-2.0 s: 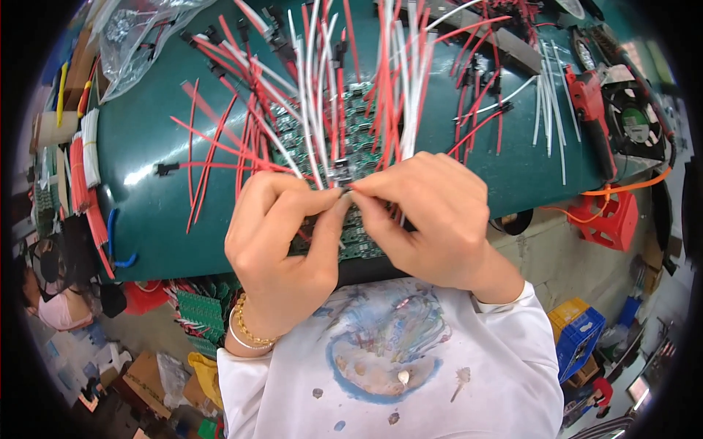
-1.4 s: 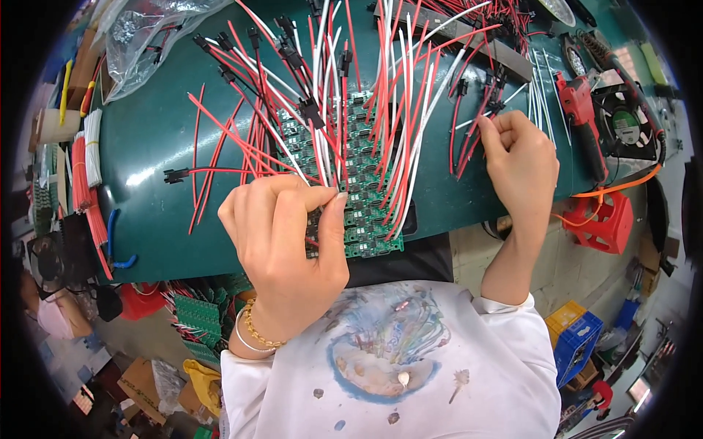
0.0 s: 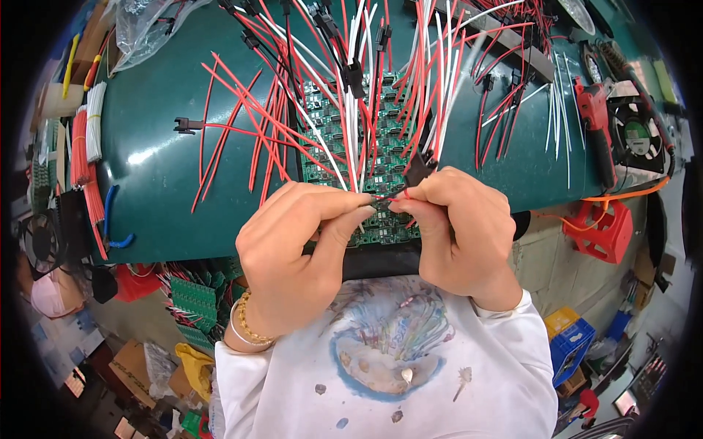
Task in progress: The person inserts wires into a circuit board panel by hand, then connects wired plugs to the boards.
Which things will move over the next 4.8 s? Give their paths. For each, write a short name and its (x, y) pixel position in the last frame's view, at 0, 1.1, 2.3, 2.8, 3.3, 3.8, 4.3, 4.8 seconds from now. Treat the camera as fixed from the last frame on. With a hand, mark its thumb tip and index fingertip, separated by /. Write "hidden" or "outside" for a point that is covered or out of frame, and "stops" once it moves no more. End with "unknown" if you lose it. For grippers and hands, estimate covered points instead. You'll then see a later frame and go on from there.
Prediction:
red-black wire with black plug: (400, 189) (372, 156) (350, 145) stops
red-black wire with black plug: hidden (505, 116) (547, 136) (473, 125) (547, 135) (428, 307) (402, 280) (394, 273)
left hand: (355, 208)/(354, 196) (364, 198)/(355, 201) (356, 200)/(341, 204) (430, 264)/(427, 253) (441, 263)/(439, 252) (377, 292)/(391, 281) (347, 268)/(370, 251) (354, 261)/(368, 249)
right hand: (400, 200)/(413, 194) (500, 107)/(507, 116) (540, 146)/(539, 150) (499, 131)/(507, 123) (557, 121)/(554, 116) (410, 292)/(422, 273) (400, 279)/(407, 256) (401, 263)/(403, 251)

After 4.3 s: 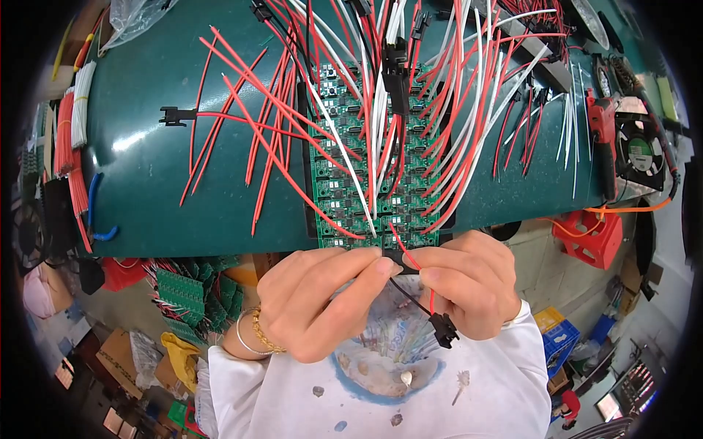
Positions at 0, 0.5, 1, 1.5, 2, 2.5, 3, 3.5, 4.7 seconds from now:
red-black wire with black plug: (420, 291) (411, 283) (341, 166) stops
red-black wire with black plug: hidden hidden (518, 120) (540, 189) (447, 337) (403, 313) (397, 308) (386, 201) (409, 179)
left hand: (354, 272)/(384, 257) (362, 265)/(382, 255) (368, 220)/(352, 234) (482, 264)/(485, 227) (383, 314)/(412, 298) (356, 296)/(379, 280) (357, 294)/(376, 281) (381, 237)/(372, 229) (343, 271)/(350, 261)
right hand: (413, 286)/(424, 265) (413, 268)/(422, 259) (516, 140)/(523, 147) (521, 210)/(528, 211) (437, 285)/(448, 283) (401, 275)/(422, 269) (384, 282)/(423, 271) (442, 251)/(464, 224) (396, 276)/(394, 272)

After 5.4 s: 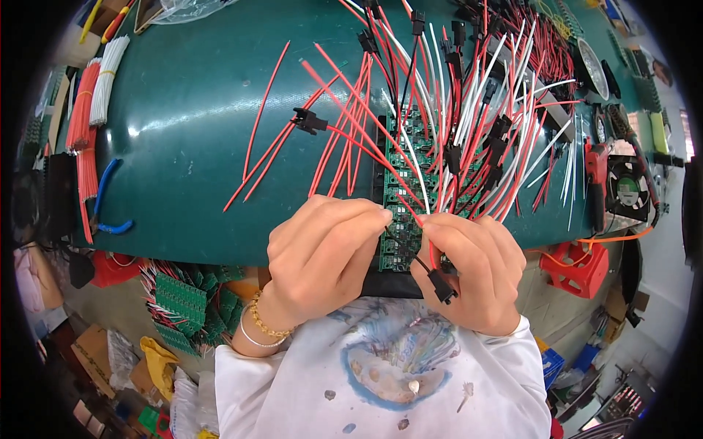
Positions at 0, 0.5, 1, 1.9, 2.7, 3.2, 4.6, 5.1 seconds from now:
red-black wire with black plug: (426, 255) (421, 243) (352, 141) stops
red-black wire with black plug: hidden hidden hidden (543, 260) (453, 326) (414, 271) (386, 140) (386, 140)
red-black wire with black plug: hidden hidden hidden hidden hidden hidden (568, 215) (429, 350)
loose white wire: (544, 175) (544, 175) (544, 175) (501, 228) (481, 236) stops
left hand: (370, 219)/(380, 211) (375, 214)/(382, 207) (358, 186)/(347, 173) (495, 291)/(506, 273) (410, 309)/(424, 290) (367, 249)/(382, 236) (441, 294)/(446, 275) (396, 314)/(412, 291)
right hand: (433, 233)/(433, 221) (431, 227)/(434, 213) (537, 198)/(545, 190) (522, 270)/(527, 265) (435, 316)/(442, 296) (423, 273)/(428, 242) (570, 212)/(564, 213) (427, 325)/(431, 302)

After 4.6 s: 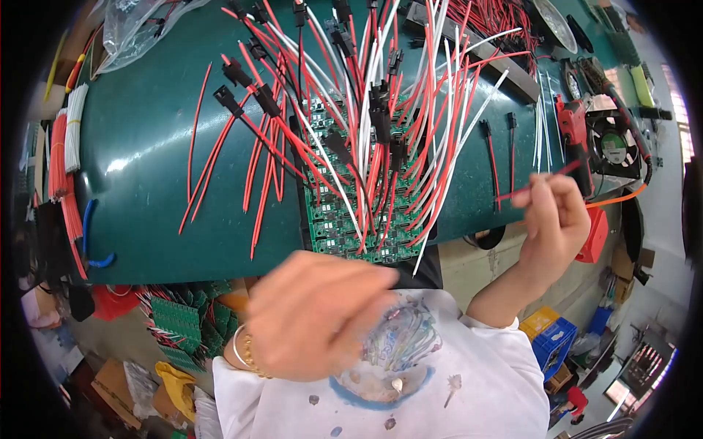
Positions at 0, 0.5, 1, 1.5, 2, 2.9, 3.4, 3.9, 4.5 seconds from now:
red-black wire with black plug: (536, 184) (373, 350) (346, 297) (356, 282) (280, 177) stops
red-black wire with black plug: (492, 162) (492, 162) (492, 162) (492, 162) (492, 159) (407, 323) (351, 325) (354, 309) (323, 284)
left hand: (383, 290)/(378, 272) (346, 313)/(350, 290) (320, 263)/(315, 249) (317, 255)/(318, 245) (294, 228)/(284, 224) (362, 323)/(372, 295) (320, 308)/(327, 285) (315, 297)/(323, 278) (305, 273)/(301, 264)
right hand: (539, 181)/(533, 182) (378, 322)/(367, 300) (359, 279)/(350, 253) (365, 270)/(353, 240) (499, 174)/(503, 168) (394, 308)/(395, 297) (364, 307)/(352, 288) (362, 295)/(364, 275) (525, 160)/(528, 155)

